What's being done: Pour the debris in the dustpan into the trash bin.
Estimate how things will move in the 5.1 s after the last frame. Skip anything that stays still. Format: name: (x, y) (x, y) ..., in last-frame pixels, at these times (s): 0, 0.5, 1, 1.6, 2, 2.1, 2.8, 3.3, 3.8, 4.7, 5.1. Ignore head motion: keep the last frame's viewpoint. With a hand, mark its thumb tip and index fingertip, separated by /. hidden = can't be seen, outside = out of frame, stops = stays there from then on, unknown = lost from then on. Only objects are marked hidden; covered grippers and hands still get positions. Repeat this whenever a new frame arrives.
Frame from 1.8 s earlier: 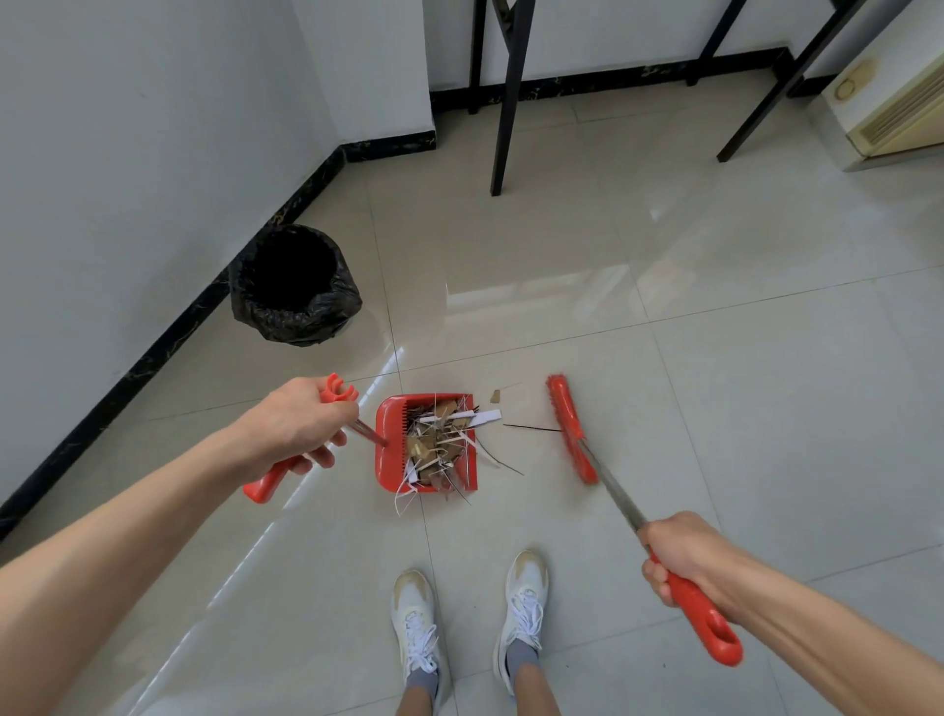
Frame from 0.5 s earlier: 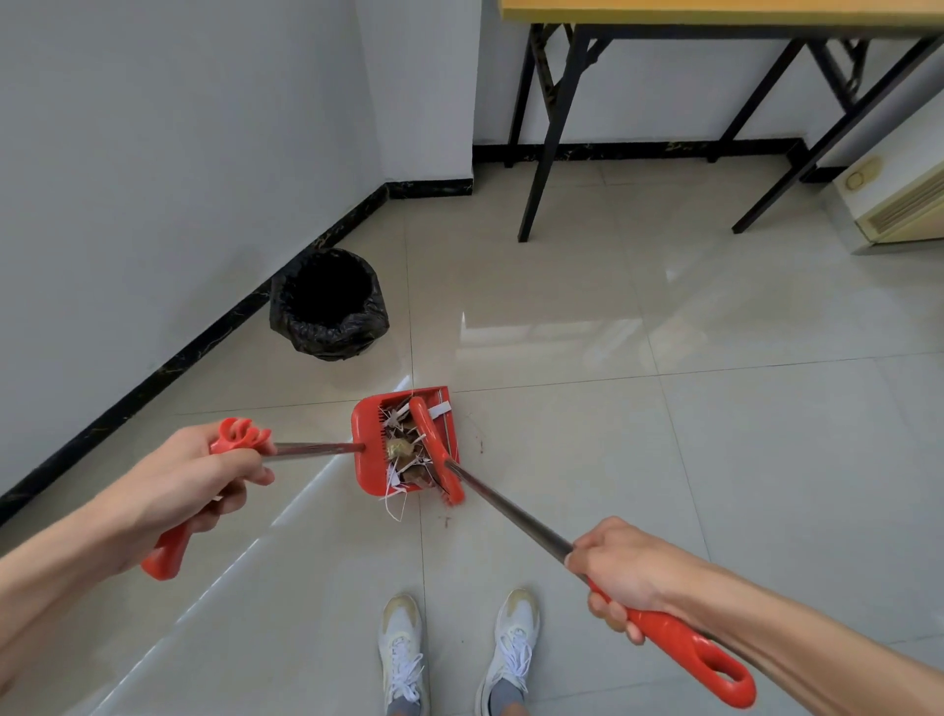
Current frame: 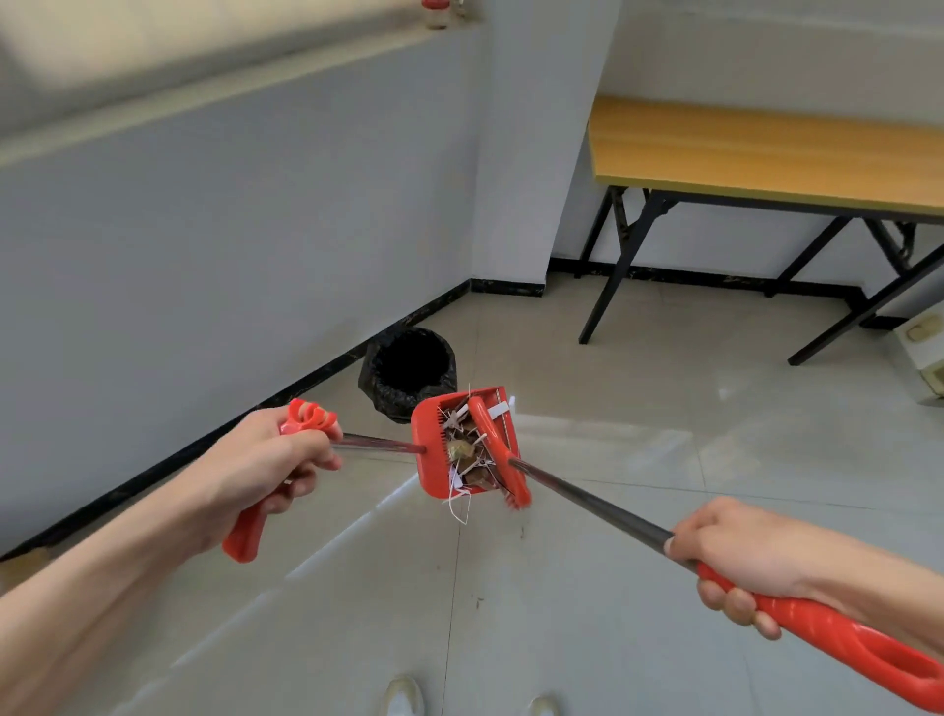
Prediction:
red long-handled dustpan: (448, 444) (336, 303) (333, 276) (374, 269) (375, 276) (374, 277) (378, 283) (372, 279) (379, 292) (402, 304) (402, 297)
red broom with metal shaft: (612, 514) (515, 355) (467, 351) (486, 354) (499, 368) (499, 372) (477, 368) (484, 370) (519, 395) (476, 399) (482, 408)
pile of paper scraps and dry leaves: (466, 447) (347, 301) (342, 284) (387, 289) (394, 298) (393, 302) (397, 309) (392, 308) (398, 325) (412, 361) (399, 367)
left hand: (336, 456)/(338, 442) (227, 266)/(235, 253) (320, 239)/(318, 255) (365, 300)/(362, 304) (372, 315)/(370, 312) (373, 318)/(373, 316) (372, 327)/(370, 324) (373, 331)/(374, 325) (371, 354)/(369, 347) (372, 354)/(370, 348) (368, 344)/(364, 340)
right hand: (681, 562)/(689, 574) (568, 381)/(580, 388) (508, 377)/(514, 380) (528, 377)/(524, 388) (544, 387)/(542, 403) (544, 392)/(542, 409) (526, 404)/(514, 401) (527, 410)/(515, 404) (570, 432)/(569, 433) (518, 445)/(501, 433) (521, 452)/(501, 442)

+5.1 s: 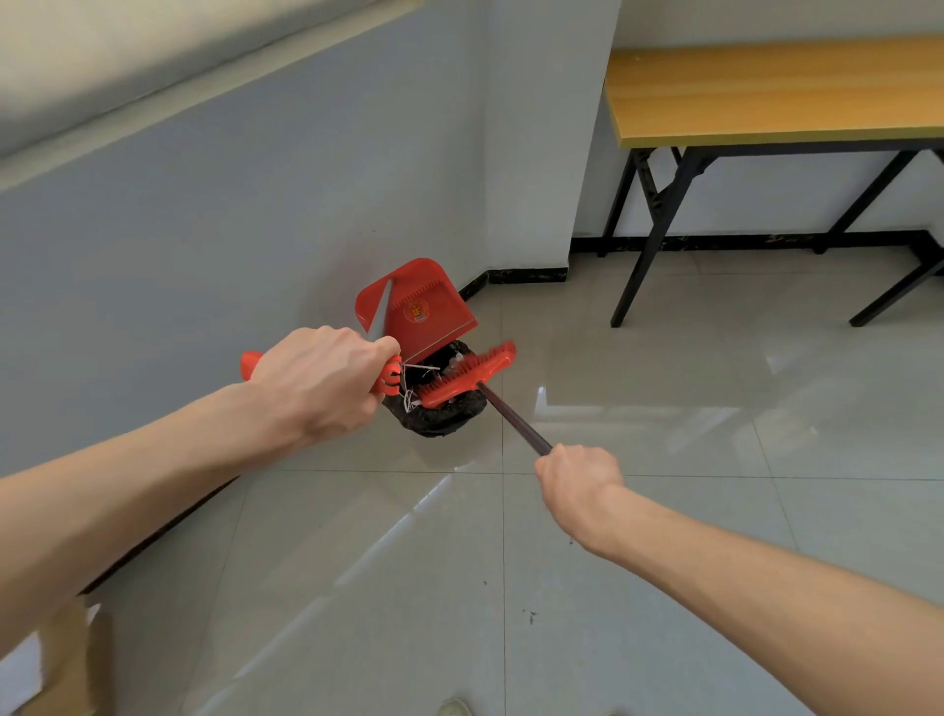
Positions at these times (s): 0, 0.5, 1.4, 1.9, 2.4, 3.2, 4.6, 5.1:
red long-handled dustpan: (415, 309) (410, 313) (381, 312) (358, 314) (364, 327) (401, 321) (368, 340) (377, 330)
red broom with metal shaft: (524, 428) (496, 411) (535, 433) (541, 434) (546, 452) (536, 428) (571, 498) (611, 540)
left hand: (380, 371)/(375, 366) (371, 374)/(373, 370) (329, 378)/(321, 379) (307, 382)/(299, 380) (295, 387)/(296, 388) (347, 384)/(345, 382) (298, 371)/(311, 372) (314, 367)/(324, 364)
right hand: (576, 479)/(550, 466) (546, 470)/(524, 453) (594, 479)/(581, 475) (607, 499)/(601, 494) (612, 506)/(607, 510) (603, 476)/(587, 476) (637, 572)/(619, 526) (682, 616)/(669, 592)

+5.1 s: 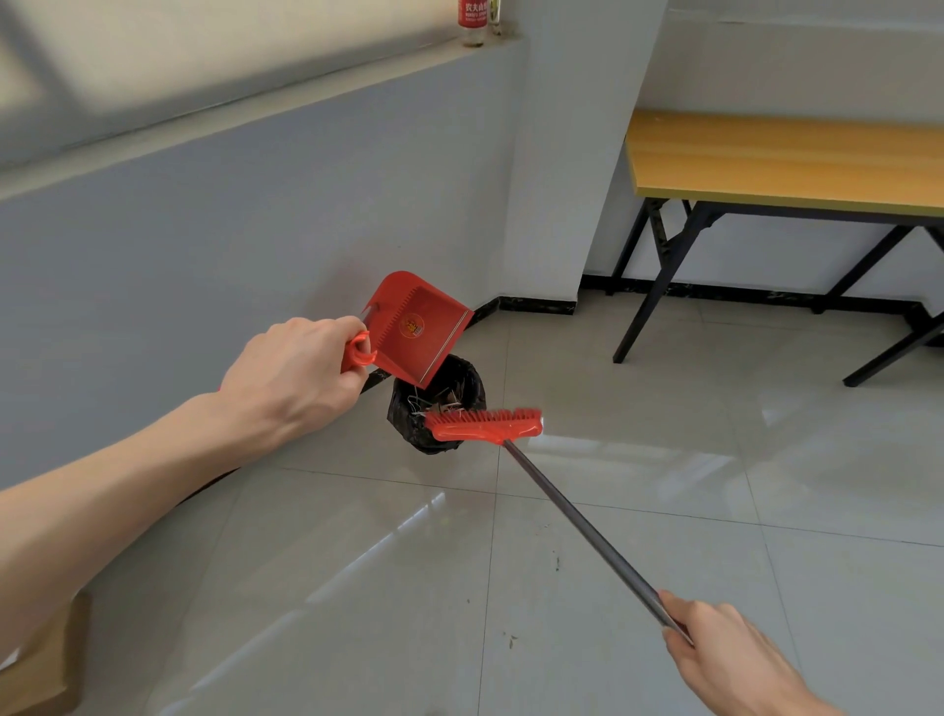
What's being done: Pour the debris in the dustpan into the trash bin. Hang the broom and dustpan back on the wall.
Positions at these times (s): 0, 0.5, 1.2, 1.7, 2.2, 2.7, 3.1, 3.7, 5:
red long-handled dustpan: (413, 326) (413, 335) (412, 352) (435, 370) (435, 356) (380, 292) (373, 278) (545, 345) (679, 83)
red broom with metal shaft: (602, 546) (613, 521) (574, 478) (569, 460) (550, 443) (594, 445) (613, 415) (778, 187) outside
left hand: (356, 351)/(362, 351) (350, 354)/(360, 354) (351, 364)/(357, 367) (363, 386)/(377, 382) (385, 372)/(394, 369) (304, 307)/(321, 307) (213, 250)/(216, 282) (417, 156)/(415, 166) outside
right hand: (663, 620)/(653, 599) (685, 590)/(655, 581) (609, 525)/(615, 535) (608, 473)/(597, 481) (597, 456)/(577, 468) (647, 469)/(643, 484) (667, 437)/(672, 449) (880, 109)/(888, 82) outside

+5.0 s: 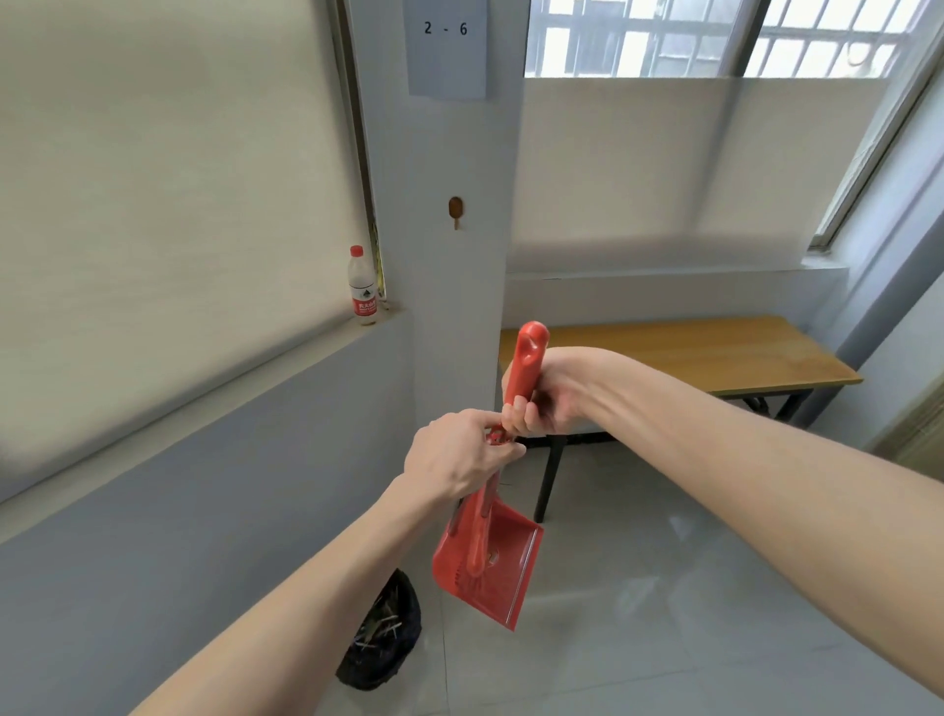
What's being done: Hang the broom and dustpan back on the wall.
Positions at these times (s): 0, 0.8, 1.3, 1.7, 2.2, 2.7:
red long-handled dustpan: (488, 559) (551, 457) (516, 374) (492, 343) (452, 339) (457, 351)
red broom with metal shaft: (494, 465) (532, 350) (495, 290) (476, 275) (457, 284) (459, 298)
left hand: (523, 442)/(507, 451) (531, 323)/(514, 336) (499, 277)/(486, 290) (479, 268)/(469, 278) (464, 279)/(453, 282) (461, 292)/(455, 295)
right hand: (510, 402)/(501, 416) (542, 283)/(528, 294) (484, 221)/(491, 229) (463, 218)/(473, 220) (452, 241)/(458, 243) (450, 253)/(458, 255)

